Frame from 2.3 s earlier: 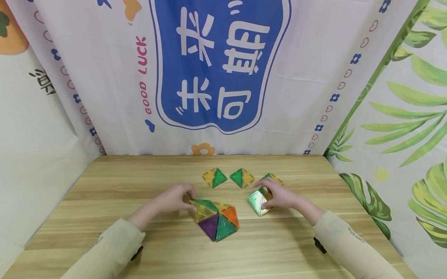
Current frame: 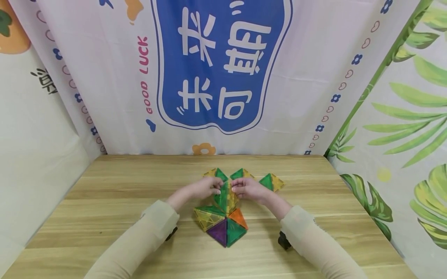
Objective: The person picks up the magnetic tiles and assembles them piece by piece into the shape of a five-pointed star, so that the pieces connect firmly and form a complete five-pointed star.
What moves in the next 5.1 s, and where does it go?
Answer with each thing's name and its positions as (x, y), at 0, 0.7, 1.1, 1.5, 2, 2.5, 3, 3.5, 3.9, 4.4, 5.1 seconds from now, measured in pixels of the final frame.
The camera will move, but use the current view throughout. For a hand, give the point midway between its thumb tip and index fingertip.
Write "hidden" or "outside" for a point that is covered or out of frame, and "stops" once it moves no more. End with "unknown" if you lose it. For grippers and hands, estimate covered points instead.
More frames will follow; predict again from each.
green and yellow triangle tile pair: (227, 198) (225, 201) (222, 201) (219, 206) (216, 213) (215, 215) stops
green and yellow triangle tile pair: (272, 183) (272, 183) (270, 183) (271, 183) (270, 184) (272, 186) (265, 187) (242, 183) (229, 187) (227, 192) (226, 197)
left hand: (217, 190) (219, 191) (215, 192) (208, 197) (200, 203) (197, 208) (201, 199) (216, 177) (222, 178) (218, 182) (216, 187)
right hand: (225, 188) (236, 183) (258, 179) (264, 181) (263, 181) (264, 181) (261, 176) (238, 172) (226, 175) (226, 183) (225, 190)

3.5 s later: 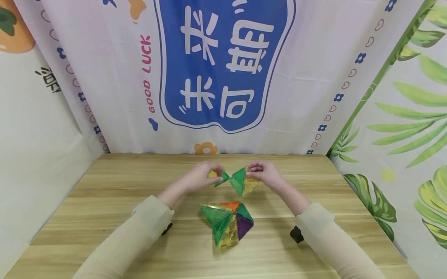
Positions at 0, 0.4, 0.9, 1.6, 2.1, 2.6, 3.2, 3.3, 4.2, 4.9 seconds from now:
green and yellow triangle tile pair: (216, 215) (216, 215) (216, 215) (216, 215) (214, 217) (212, 222) (216, 225) stops
green and yellow triangle tile pair: (244, 182) (231, 187) (229, 191) (228, 196) (226, 197) (219, 199) (215, 205) (213, 206) stops
green and yellow triangle tile pair: (244, 176) (244, 176) (244, 176) (244, 176) (243, 177) (243, 177) (249, 180) (249, 179) (236, 182) (227, 180)
left hand: (218, 176) (224, 177) (220, 181) (218, 186) (217, 188) (210, 192) (200, 199) (199, 200) (221, 178) (217, 176)
right hand: (240, 171) (228, 174) (228, 182) (227, 189) (236, 176) (237, 176) (240, 181) (240, 181) (228, 187) (229, 173)

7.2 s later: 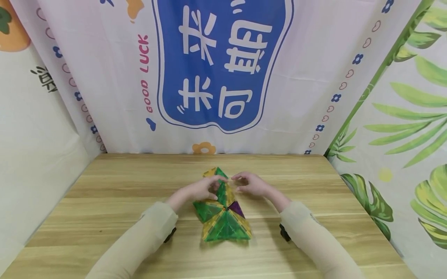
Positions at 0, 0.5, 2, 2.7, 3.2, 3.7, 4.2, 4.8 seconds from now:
green and yellow triangle tile pair: (217, 227) (217, 229) (238, 217) stops
green and yellow triangle tile pair: (208, 210) (203, 215) (216, 221) stops
green and yellow triangle tile pair: (226, 194) (215, 195) (209, 205) stops
green and yellow triangle tile pair: (216, 173) (218, 176) (247, 179) (227, 184) (227, 181) (223, 183) (222, 187) (222, 188)
left hand: (217, 189) (207, 189) (196, 203) (212, 177) (213, 176) (209, 179) (210, 185) (193, 195)
right hand: (228, 184) (223, 183) (238, 179) (219, 186) (225, 170) (221, 176) (220, 182) (240, 186)

